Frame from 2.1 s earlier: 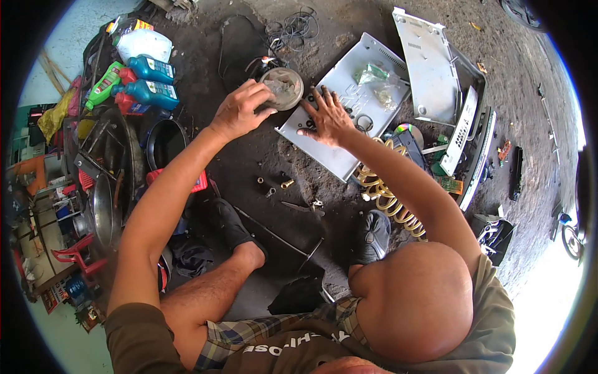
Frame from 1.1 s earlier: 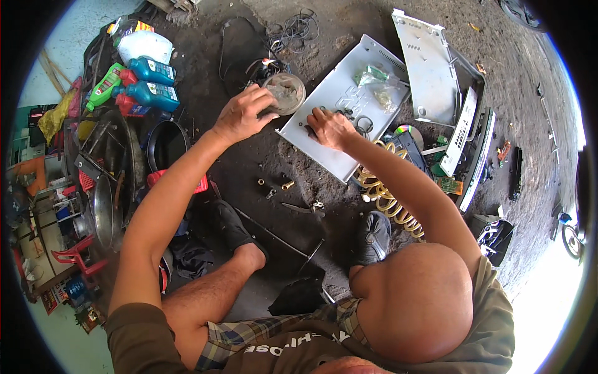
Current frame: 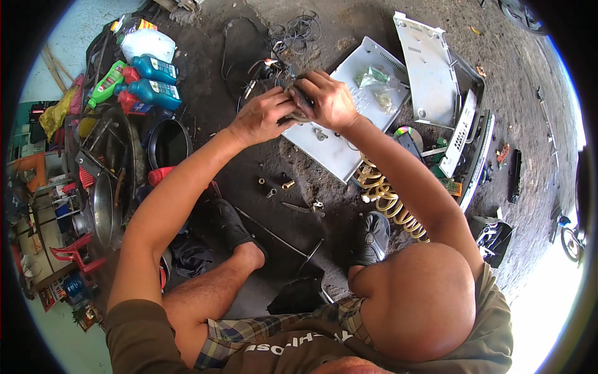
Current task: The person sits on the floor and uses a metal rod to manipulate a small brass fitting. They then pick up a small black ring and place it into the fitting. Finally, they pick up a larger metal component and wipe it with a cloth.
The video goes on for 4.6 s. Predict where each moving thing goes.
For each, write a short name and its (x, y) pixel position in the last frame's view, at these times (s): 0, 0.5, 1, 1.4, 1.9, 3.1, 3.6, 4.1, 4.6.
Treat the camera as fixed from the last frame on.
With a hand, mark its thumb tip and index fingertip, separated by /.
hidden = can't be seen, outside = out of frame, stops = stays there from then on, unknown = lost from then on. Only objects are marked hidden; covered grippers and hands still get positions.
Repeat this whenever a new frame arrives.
round plastic container: (299, 103) (284, 97) (288, 97) (293, 101) (297, 99) (294, 103) (311, 111) (313, 113) (304, 103)
handful of small dark seals: (302, 96) (285, 97) (289, 97) (293, 102) hidden hidden hidden hidden hidden
small round black seal: hidden hidden hidden hidden hidden hidden (320, 101) (318, 103) (349, 115)
left hand: (293, 120)/(297, 107) (275, 117)/(273, 107) (278, 119)/(277, 108) (282, 121)/(282, 111) (284, 120)/(286, 109) (282, 124)/(284, 115) (298, 132)/(300, 121) (299, 133)/(302, 124) (292, 127)/(294, 116)
right hand: (294, 94)/(301, 86) (328, 136)/(342, 116) (321, 134)/(319, 131) (327, 134)/(326, 125) (320, 99)/(322, 88) (334, 118)/(335, 115) (327, 99)/(321, 95) (326, 105)/(318, 97) (359, 113)/(363, 100)

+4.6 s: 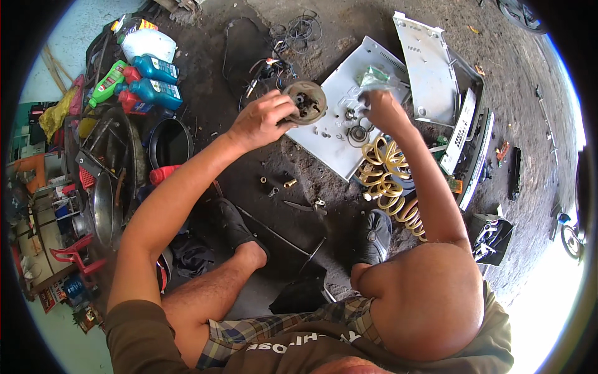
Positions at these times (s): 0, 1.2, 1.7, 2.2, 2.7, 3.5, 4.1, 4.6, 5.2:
round plastic container: (305, 102) (310, 112) (303, 105) (290, 103) (296, 106) (300, 105) (299, 108) (309, 112) (300, 111)
bunch of black rubber O-rings: (359, 133) (332, 93) hidden hidden hidden hidden hidden hidden hidden
small round black seal: (350, 114) (350, 114) (350, 114) (350, 114) (350, 114) (349, 110) (348, 107) (318, 97) hidden
left hand: (292, 126)/(294, 115) (298, 131)/(300, 121) (291, 128)/(292, 117) (281, 124)/(281, 114) (286, 128)/(287, 117) (289, 128)/(290, 118) (288, 130)/(289, 120) (298, 132)/(302, 121) (288, 132)/(291, 123)
right hand: (359, 112)/(362, 99) (339, 103)/(344, 93) (364, 105)/(368, 95) (381, 130)/(377, 125) (368, 139)/(359, 128) (338, 113)/(348, 99) (348, 114)/(350, 109) (318, 101)/(317, 89) (338, 109)/(342, 101)

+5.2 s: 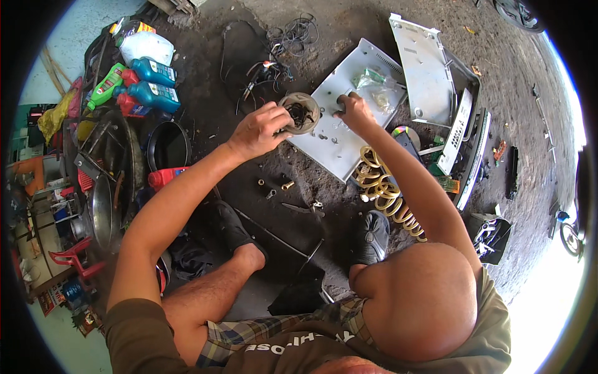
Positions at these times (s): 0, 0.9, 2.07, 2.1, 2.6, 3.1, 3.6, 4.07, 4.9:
round plastic container: (299, 113) (301, 113) (288, 106) (288, 105) (290, 103) (295, 109) (301, 112) (281, 100) (281, 105)
left hand: (287, 134)/(289, 125) (291, 132)/(293, 122) (278, 128)/(278, 118) (278, 128)/(278, 118) (278, 127)/(279, 117) (282, 131)/(285, 120) (287, 133)/(290, 122) (269, 123)/(271, 114) (271, 128)/(272, 118)
right hand: (336, 111)/(340, 103) (309, 106)/(307, 93) (323, 120)/(325, 113) (323, 121)/(326, 114) (332, 116)/(334, 115) (330, 104)/(329, 101) (315, 106)/(312, 97) (324, 112)/(324, 108) (323, 131)/(319, 128)

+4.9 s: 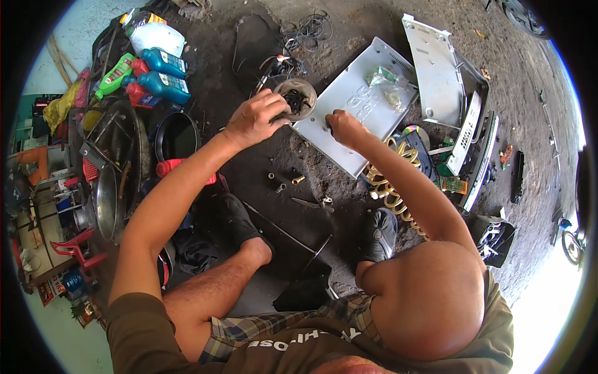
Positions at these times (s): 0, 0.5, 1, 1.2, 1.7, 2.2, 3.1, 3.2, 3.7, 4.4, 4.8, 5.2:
round plastic container: (295, 99) (299, 100) (306, 101) (301, 103) (305, 103) (314, 106) (314, 109) (313, 109) (315, 110) (306, 102) stops
left hand: (284, 121)/(286, 111) (289, 122)/(291, 112) (294, 123)/(297, 112) (290, 124)/(292, 114) (294, 124)/(297, 114) (301, 126)/(304, 116) (301, 129)/(305, 120) (301, 129)/(305, 120) (301, 130)/(305, 120) (291, 123)/(296, 115) (290, 127)/(294, 120) (291, 128)/(294, 120)
right hand: (335, 127)/(330, 124) (342, 96)/(344, 94) (347, 106)/(348, 100) (342, 132)/(340, 126) (340, 132)/(342, 128) (329, 96)/(328, 90) (331, 100)/(327, 95) (331, 100)/(326, 95) (330, 107)/(324, 100) (326, 130)/(325, 125) (327, 129)/(326, 130) (335, 116)/(341, 110)

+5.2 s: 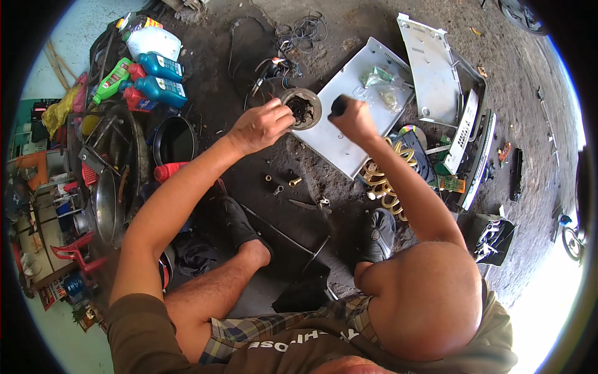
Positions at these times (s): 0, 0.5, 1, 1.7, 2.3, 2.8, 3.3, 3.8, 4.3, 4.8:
round plastic container: (301, 108) (302, 103) (294, 105) (294, 105) (304, 104) (299, 101) (295, 100) (291, 98) (288, 100) (304, 102)
left hand: (287, 130)/(290, 122) (290, 125)/(293, 116) (283, 126)/(285, 118) (283, 126)/(284, 118) (291, 126)/(294, 116) (288, 122)/(291, 113) (284, 122)/(287, 113) (281, 121)/(282, 112) (280, 122)/(280, 113) (294, 123)/(296, 113)
right hand: (331, 117)/(337, 111) (329, 94)/(326, 87) (343, 136)/(343, 133) (351, 151)/(351, 151) (324, 101)/(328, 92) (355, 98)/(357, 96) (359, 105)/(357, 104) (315, 122)/(314, 117) (306, 122)/(312, 120) (321, 107)/(318, 98)

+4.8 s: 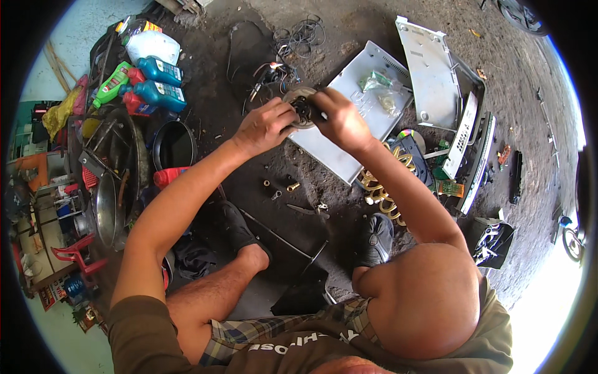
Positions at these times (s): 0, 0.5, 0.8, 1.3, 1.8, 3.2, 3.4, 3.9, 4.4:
round plastic container: (302, 108) (307, 111) (307, 114) (310, 113) (314, 114) (310, 123) stops
small green plastic bag: (376, 80) (376, 80) (367, 83) (363, 92) (363, 92) (312, 122) stops
left hand: (291, 128)/(293, 119) (297, 132)/(298, 123) (297, 135)/(299, 125) (300, 136)/(302, 126) (303, 135)/(305, 125) (299, 145)/(301, 135) stops
right hand: (318, 112)/(315, 104) (328, 108)/(324, 95) (364, 89)/(366, 73) (363, 93)/(362, 89) (361, 96)/(363, 88) (369, 103)/(365, 100) (356, 98)/(354, 95) (331, 89)/(332, 88) (331, 90)/(334, 89)

